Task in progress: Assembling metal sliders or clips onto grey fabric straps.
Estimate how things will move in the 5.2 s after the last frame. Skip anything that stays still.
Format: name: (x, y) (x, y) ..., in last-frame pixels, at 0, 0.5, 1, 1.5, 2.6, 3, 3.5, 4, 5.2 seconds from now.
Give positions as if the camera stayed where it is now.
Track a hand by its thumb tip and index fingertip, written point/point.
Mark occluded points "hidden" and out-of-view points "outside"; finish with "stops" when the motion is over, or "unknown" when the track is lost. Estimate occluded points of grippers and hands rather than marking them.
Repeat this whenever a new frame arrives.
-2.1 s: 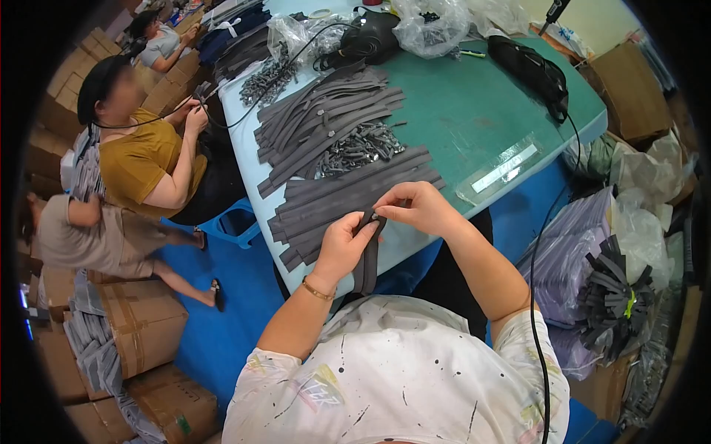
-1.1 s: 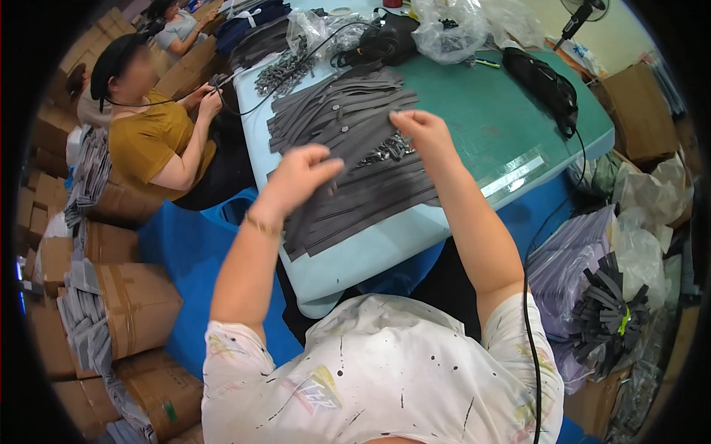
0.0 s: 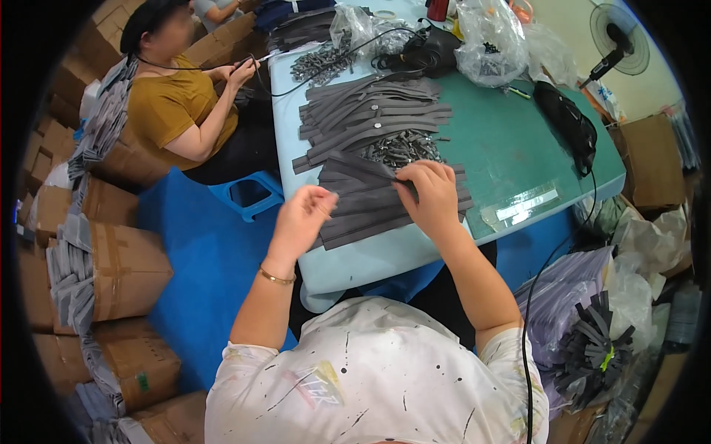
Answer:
grey fabric strap: (375, 173) (387, 228) (390, 240) (393, 233) (380, 244) (379, 245) (378, 242) (386, 243) (391, 251)
small metal slider: hidden hidden hidden hidden (400, 181) (402, 188) (390, 174) (385, 172) (394, 185)
left hand: (333, 198)/(329, 199) (373, 223)/(376, 216) (381, 234)/(384, 222) (394, 183)/(404, 183) (395, 191)/(394, 187) (395, 194)/(395, 189) (386, 180)/(383, 163) (377, 176)/(380, 162) (389, 191)/(391, 185)
right hand: (400, 185)/(404, 179) (387, 219)/(390, 194) (394, 228)/(392, 224) (423, 166)/(423, 161) (408, 180)/(406, 177) (407, 186)/(404, 181) (401, 181)/(407, 180) (395, 177)/(397, 174) (399, 193)/(395, 179)

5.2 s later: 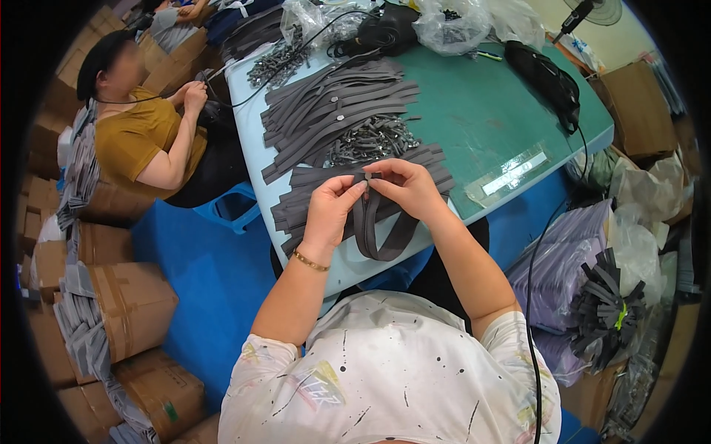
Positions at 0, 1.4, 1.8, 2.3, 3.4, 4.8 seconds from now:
left hand: (362, 185)/(363, 178) (367, 189)/(373, 188) (368, 191)/(372, 187) (367, 191)/(371, 191) (369, 189)/(374, 193) (343, 179)/(335, 172)
right hand: (373, 185)/(367, 171) (374, 183)/(368, 172) (371, 181)/(367, 173) (370, 187)/(371, 181) (374, 179)/(376, 169) (375, 165)/(373, 160)

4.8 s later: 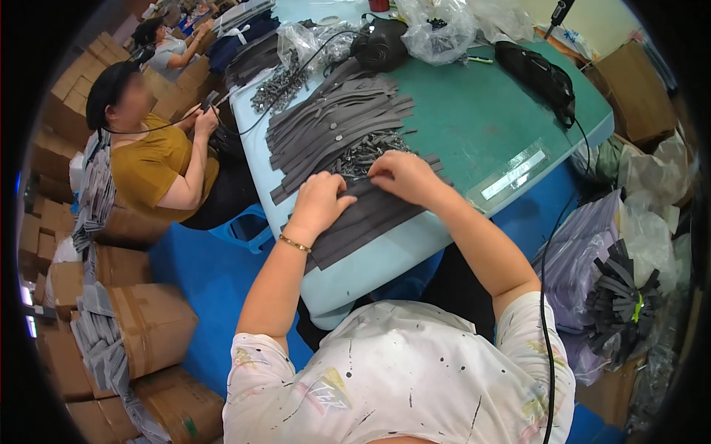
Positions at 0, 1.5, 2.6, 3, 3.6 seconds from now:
grey fabric strap: (358, 186) (378, 238) (379, 236) (375, 240) (372, 237)
small metal slider: hidden hidden (374, 160) (359, 175) (348, 176)
left hand: (348, 196)/(339, 189) (360, 236)/(363, 228) (357, 189)/(355, 179) (353, 190)/(354, 182) (350, 191)/(349, 184)
right hand: (377, 180)/(375, 176) (373, 217)/(376, 205) (378, 163)/(379, 157) (369, 166)/(360, 160) (359, 178)/(349, 172)

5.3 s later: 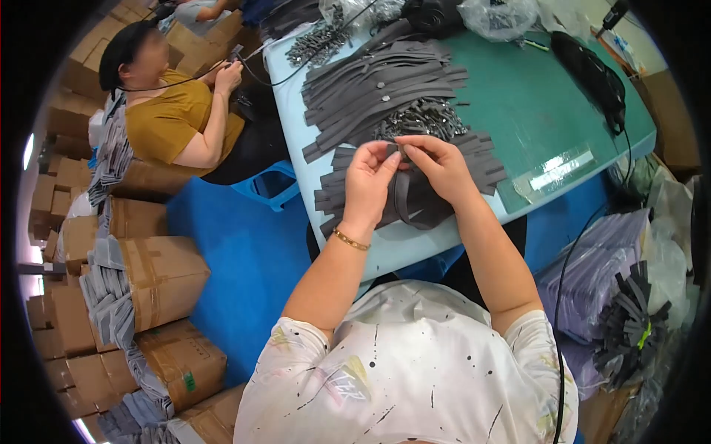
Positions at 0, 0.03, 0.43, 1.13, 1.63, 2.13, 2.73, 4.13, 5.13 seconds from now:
left hand: (395, 155)/(394, 145) (395, 154)/(394, 143) (392, 156)/(390, 141) (388, 158)/(388, 143) (385, 154)/(385, 139) (387, 162)/(392, 152) (390, 159)/(387, 148) (390, 164)/(393, 160) (395, 167)/(405, 167)
right hand: (407, 149)/(399, 141) (407, 150)/(399, 141) (402, 156)/(409, 142) (400, 163)/(405, 153) (400, 155)/(399, 155) (397, 165)/(399, 166) (400, 161)/(404, 153) (404, 163)/(397, 147) (405, 162)/(398, 147)

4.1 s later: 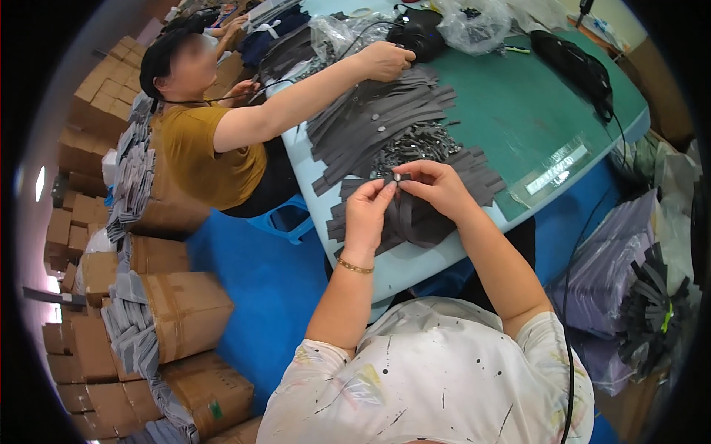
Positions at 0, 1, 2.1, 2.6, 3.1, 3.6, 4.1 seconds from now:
grey fabric strap: (411, 231) (411, 231) (411, 228) (407, 226) (408, 226) (398, 126) hidden
left hand: (392, 187)/(395, 183) (396, 189)/(406, 188) (400, 194)/(405, 195) (400, 188)/(408, 187) (402, 189)/(407, 187) (377, 150)/(364, 167) (362, 202)/(355, 192)
right hand: (404, 185)/(396, 171) (405, 183)/(397, 170) (404, 187)/(401, 181) (400, 186)/(400, 178) (405, 178)/(407, 176) (446, 79)/(440, 83) (400, 184)/(402, 179)

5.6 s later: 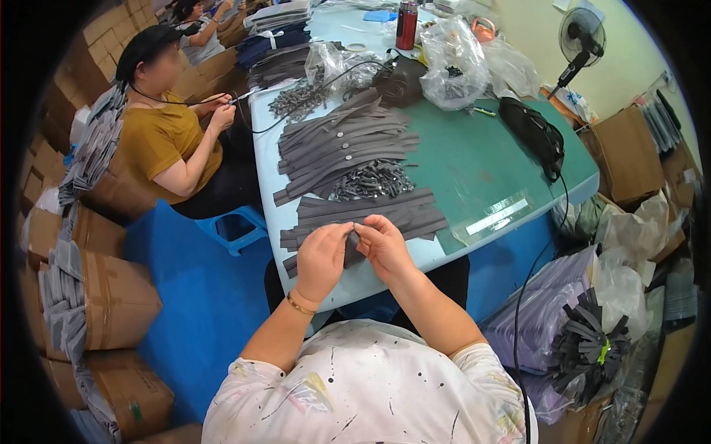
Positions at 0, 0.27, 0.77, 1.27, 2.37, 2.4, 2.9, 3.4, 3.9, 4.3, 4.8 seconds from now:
grey fabric strap: (353, 248) (360, 228) (354, 236) (357, 241) (358, 240) (358, 240) (359, 244) (358, 245) (351, 236) (352, 238) (365, 236)
small metal slider: hidden hidden hidden (383, 186) (367, 188) (367, 188) (367, 193) (366, 195) (360, 189) (356, 188) (362, 192)
left hand: (347, 237)/(350, 224) (349, 187)/(363, 188) (349, 189)/(355, 185) (361, 198)/(364, 195) (360, 196)/(360, 192) (360, 197)/(360, 193) (364, 203)/(365, 199) (363, 203)/(364, 198) (353, 192)/(352, 185) (353, 189)/(350, 170) (355, 196)/(360, 183)
right hand: (361, 226)/(365, 222) (382, 195)/(381, 189) (384, 195)/(385, 186) (387, 189)/(392, 184) (374, 194)/(369, 183) (374, 193)/(369, 182) (376, 192)/(364, 186) (374, 196)/(366, 189) (366, 198)/(369, 190) (364, 198)/(369, 193) (369, 194)/(373, 192)

